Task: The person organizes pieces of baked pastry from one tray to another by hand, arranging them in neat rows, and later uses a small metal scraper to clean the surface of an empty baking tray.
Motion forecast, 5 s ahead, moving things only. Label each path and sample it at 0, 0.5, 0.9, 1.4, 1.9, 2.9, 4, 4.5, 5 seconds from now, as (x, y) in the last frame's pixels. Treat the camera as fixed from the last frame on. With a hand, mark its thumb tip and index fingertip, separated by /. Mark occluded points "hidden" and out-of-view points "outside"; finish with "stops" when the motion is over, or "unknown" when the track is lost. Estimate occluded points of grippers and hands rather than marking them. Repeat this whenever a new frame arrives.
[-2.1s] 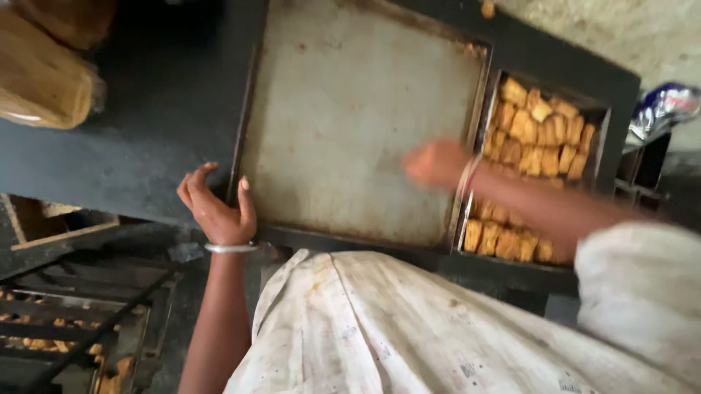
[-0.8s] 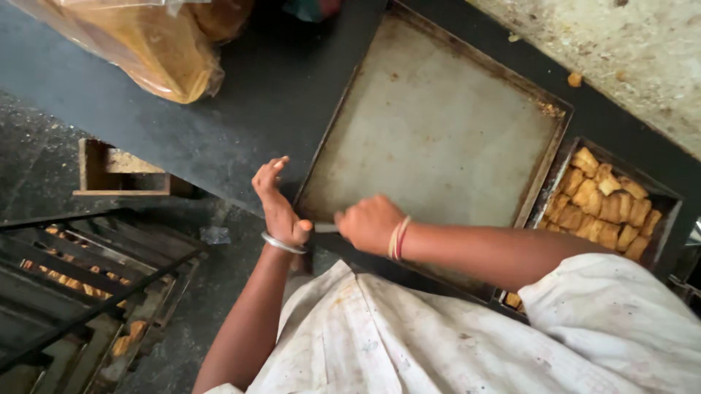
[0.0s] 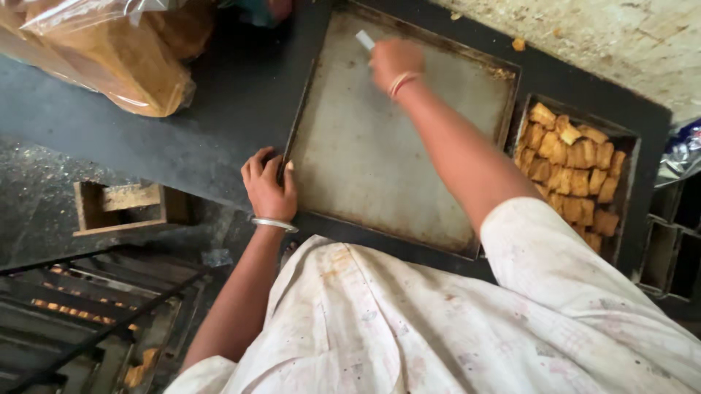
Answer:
empty metal baking tray: (396, 134) (396, 134) (395, 125) (400, 131) (396, 151) (383, 153) (395, 123) (393, 142) (389, 138)
small metal scraper: (366, 41) outside (476, 48) (361, 122) (308, 177) (353, 83) (293, 103) (378, 34) (366, 102)
left hand: (287, 166)/(276, 153) (287, 175)/(285, 165) (285, 172)/(283, 161) (278, 169)/(277, 162) (275, 172)/(275, 155) (250, 174)/(243, 144) (260, 181)/(241, 153) (263, 175)/(247, 157) (268, 165)/(256, 157)
right hand: (373, 71)/(376, 68) (353, 19)/(352, 12) (467, 74)/(473, 69) (378, 144)/(380, 143) (337, 194)/(337, 190) (350, 109)/(353, 103) (310, 124)/(319, 121) (377, 63)/(390, 64) (368, 123)/(373, 126)

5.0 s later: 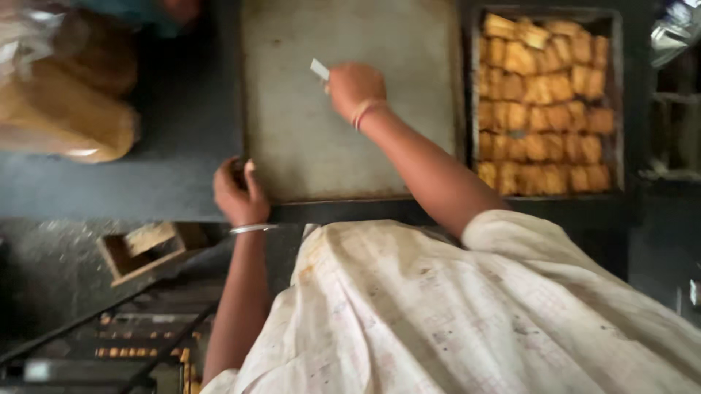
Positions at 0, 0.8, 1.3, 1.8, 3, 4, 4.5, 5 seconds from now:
empty metal baking tray: (350, 96) (383, 205) (429, 371) (425, 383) outside (604, 364) outside outside
small metal scraper: (320, 70) (433, 205) (470, 320) hidden (659, 376) (630, 297) (566, 331) outside
left hand: (249, 163)/(237, 159) (287, 260)/(272, 245) (302, 361)/(318, 351) outside/(292, 391) (537, 295)/(525, 291) (425, 326)/(419, 314) outside outside
right hand: (329, 90)/(337, 91) (420, 197)/(435, 198) (424, 283)/(434, 268) unknown

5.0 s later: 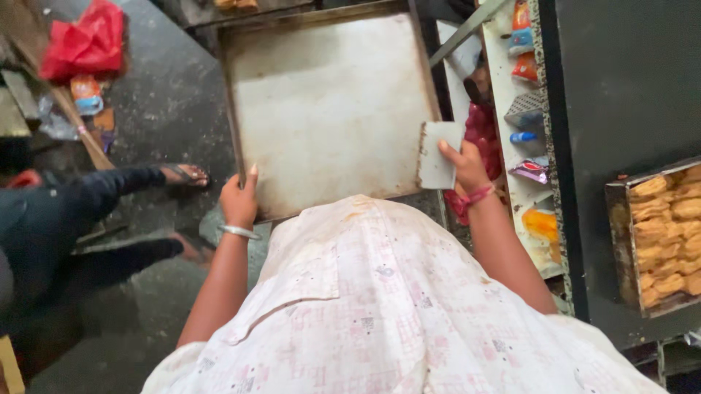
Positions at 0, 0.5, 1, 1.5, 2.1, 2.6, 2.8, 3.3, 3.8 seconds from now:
empty metal baking tray: (331, 115) (284, 99) (254, 77) (231, 79) (238, 41) (238, 41) (238, 41) (238, 41) hidden
small metal scraper: (440, 155) (398, 142) (390, 139) (350, 108) (362, 112) (375, 94) (437, 93) (606, 152) (673, 220)
left hand: (255, 169)/(253, 180) (254, 155)/(248, 163) (246, 157)/(245, 160) (192, 140)/(228, 145) (223, 130)/(246, 134) (234, 112)/(270, 114) (267, 105)/(308, 108) (317, 97)/(358, 100) (276, 116)/(313, 115)
right hand: (442, 143)/(434, 138) (404, 131)/(399, 131) (401, 133)/(392, 135) (371, 102)/(357, 104) (378, 102)/(367, 100) (393, 99)/(387, 96) (446, 102)/(439, 95) (606, 153)/(601, 145) (508, 124)/(500, 127)

